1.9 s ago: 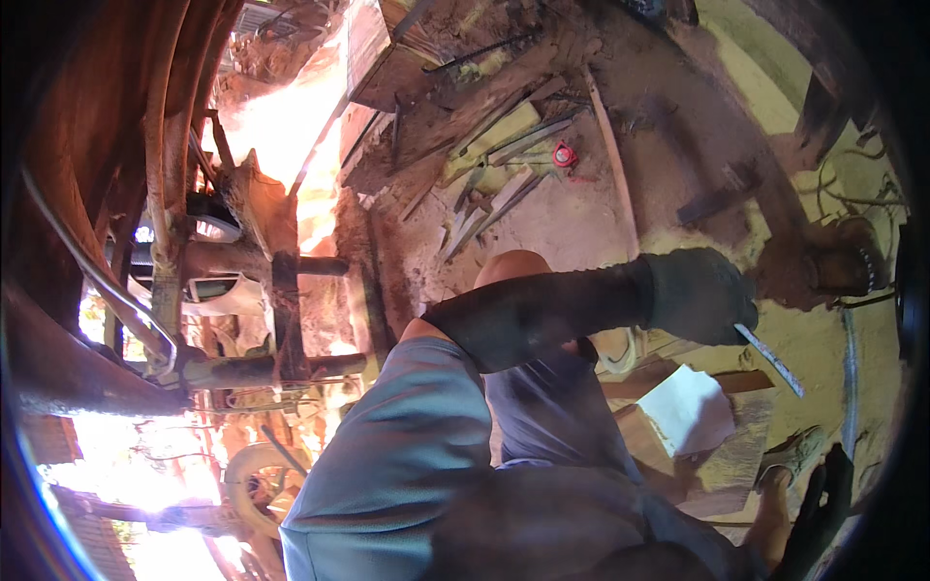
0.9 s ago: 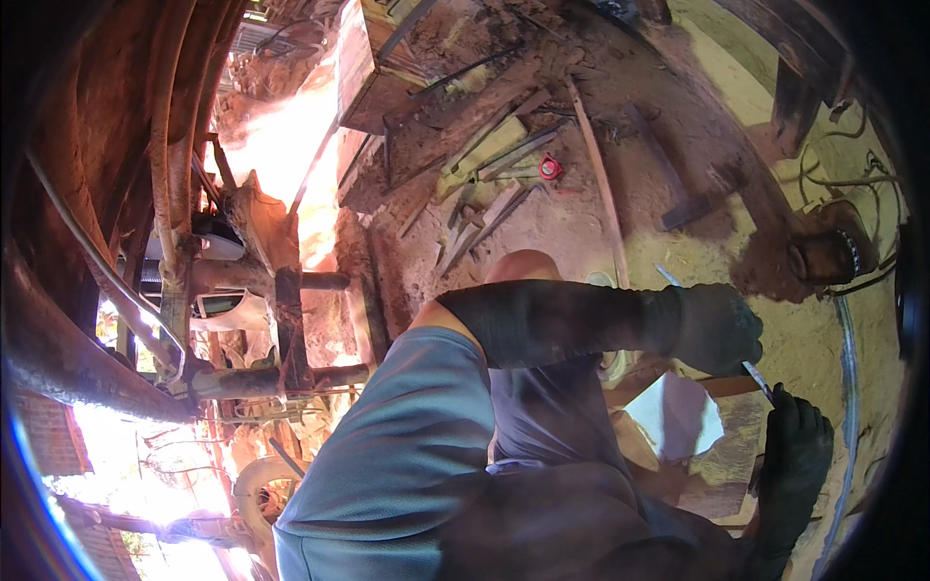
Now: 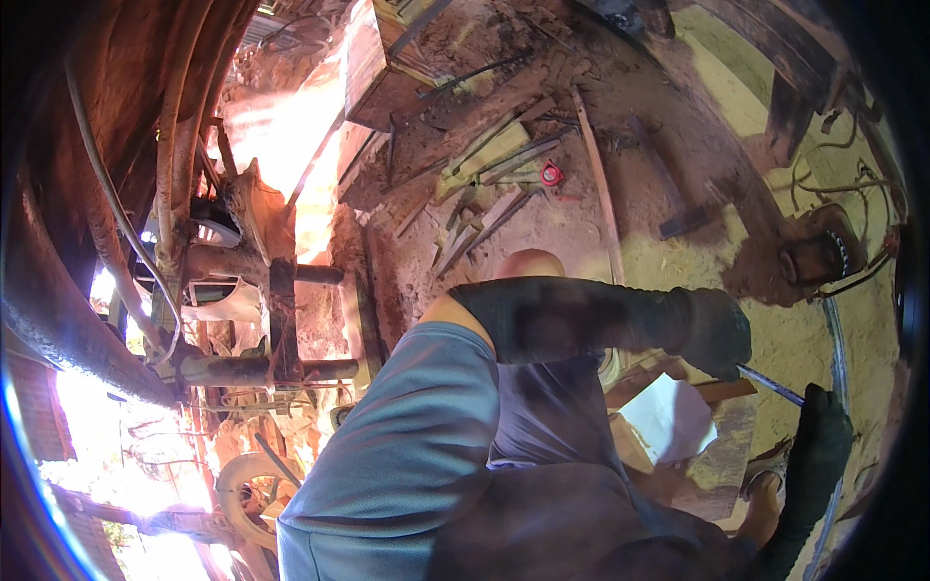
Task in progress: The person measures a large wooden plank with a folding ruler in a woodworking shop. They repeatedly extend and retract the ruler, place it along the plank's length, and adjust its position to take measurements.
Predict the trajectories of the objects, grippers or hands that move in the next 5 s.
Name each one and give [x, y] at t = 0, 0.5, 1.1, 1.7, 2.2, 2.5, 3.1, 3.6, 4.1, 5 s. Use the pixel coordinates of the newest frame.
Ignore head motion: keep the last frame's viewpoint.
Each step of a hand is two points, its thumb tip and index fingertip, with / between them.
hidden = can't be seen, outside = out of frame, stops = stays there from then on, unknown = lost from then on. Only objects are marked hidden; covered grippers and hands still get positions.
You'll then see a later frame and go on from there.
thin metal ruler: [767, 382] [768, 382] [763, 384] [758, 389] [755, 386] [755, 387] [755, 385] [754, 392] [749, 398] [748, 399]
left hand: [728, 372]/[723, 358] [721, 354]/[720, 347] [726, 356]/[721, 346] [725, 357]/[727, 348] [722, 353]/[722, 345] [722, 353]/[724, 345] [722, 357]/[724, 345] [722, 364]/[721, 353] stops
right hand: [816, 409]/[819, 393] [818, 411]/[823, 393] [806, 408]/[807, 416] [788, 415]/[791, 421] [783, 414]/[786, 420] [783, 415]/[786, 421] [781, 416]/[786, 423] [782, 418]/[783, 423] [773, 428]/[777, 434] [778, 433]/[779, 440]

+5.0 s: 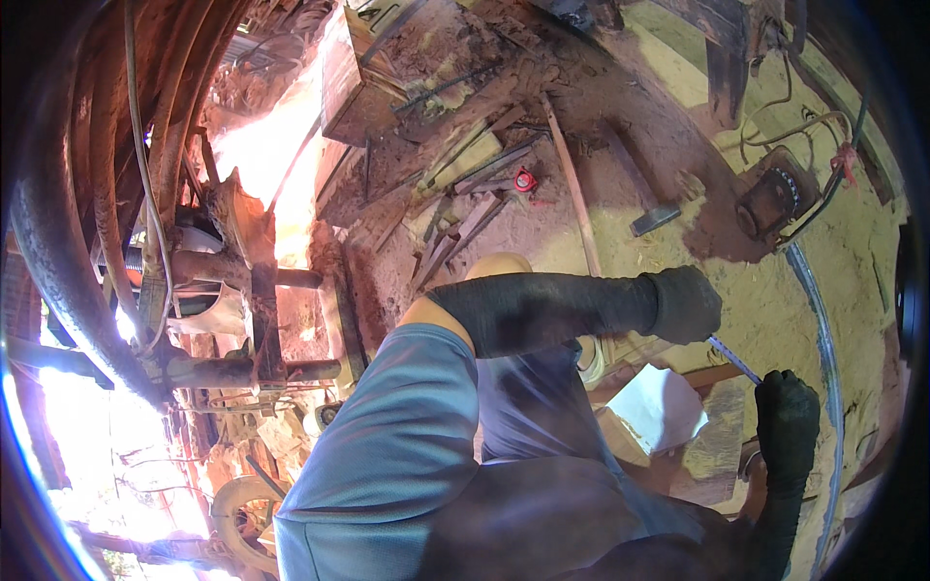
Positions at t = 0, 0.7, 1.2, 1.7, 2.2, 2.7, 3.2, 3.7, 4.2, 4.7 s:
thin metal ruler: [732, 359] [730, 358] [731, 361] [729, 360] [731, 361] [722, 354] [730, 334] [714, 309] stops
left hand: [701, 335]/[695, 322] [696, 336]/[692, 323] [699, 335]/[693, 323] [699, 335]/[692, 325] [700, 336]/[693, 327] [700, 338]/[688, 321] [699, 305]/[695, 298] [671, 281]/[665, 267] [677, 277]/[671, 267] [674, 276]/[673, 265]
right hand: [771, 388]/[773, 395] [765, 388]/[768, 395] [764, 391]/[767, 397] [761, 390]/[765, 397] [761, 389]/[765, 397] [752, 387]/[757, 388] [757, 379]/[763, 380] [756, 357]/[760, 355] [752, 365]/[757, 359] [744, 365]/[748, 360]

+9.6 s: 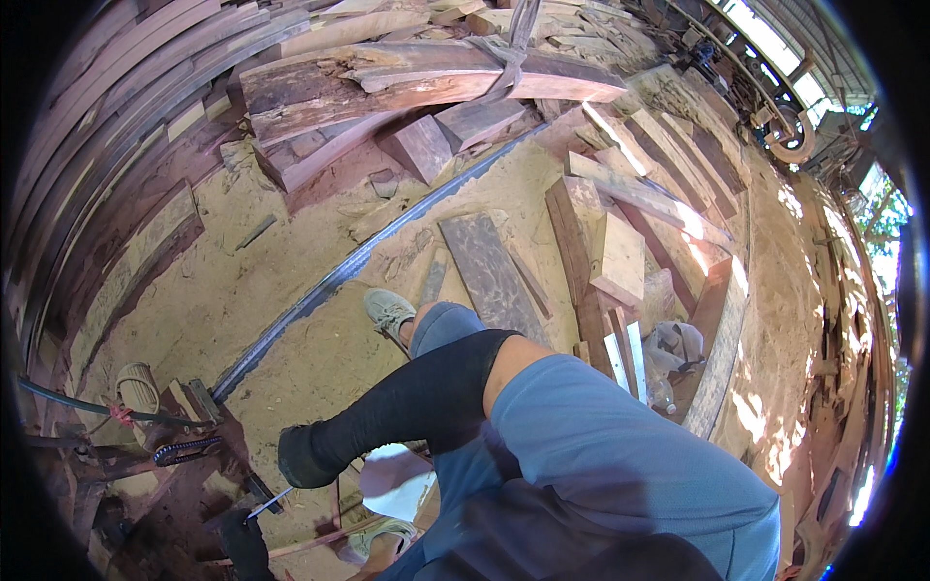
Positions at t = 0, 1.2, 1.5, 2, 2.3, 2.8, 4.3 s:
thin metal ruler: [269, 503] [272, 506] [273, 501] [282, 486] [288, 483] [293, 488] [288, 479]
left hand: [251, 522]/[244, 516] [245, 529]/[243, 521] [249, 524]/[246, 519] [274, 508]/[261, 515] [280, 507]/[273, 512] [288, 515]/[277, 515] [282, 503]/[272, 498]
right hand: [314, 471]/[313, 467] [313, 474]/[312, 469] [313, 467]/[313, 462] [309, 453]/[306, 452] [310, 450]/[311, 446] [312, 454]/[313, 451] [296, 449]/[298, 444]

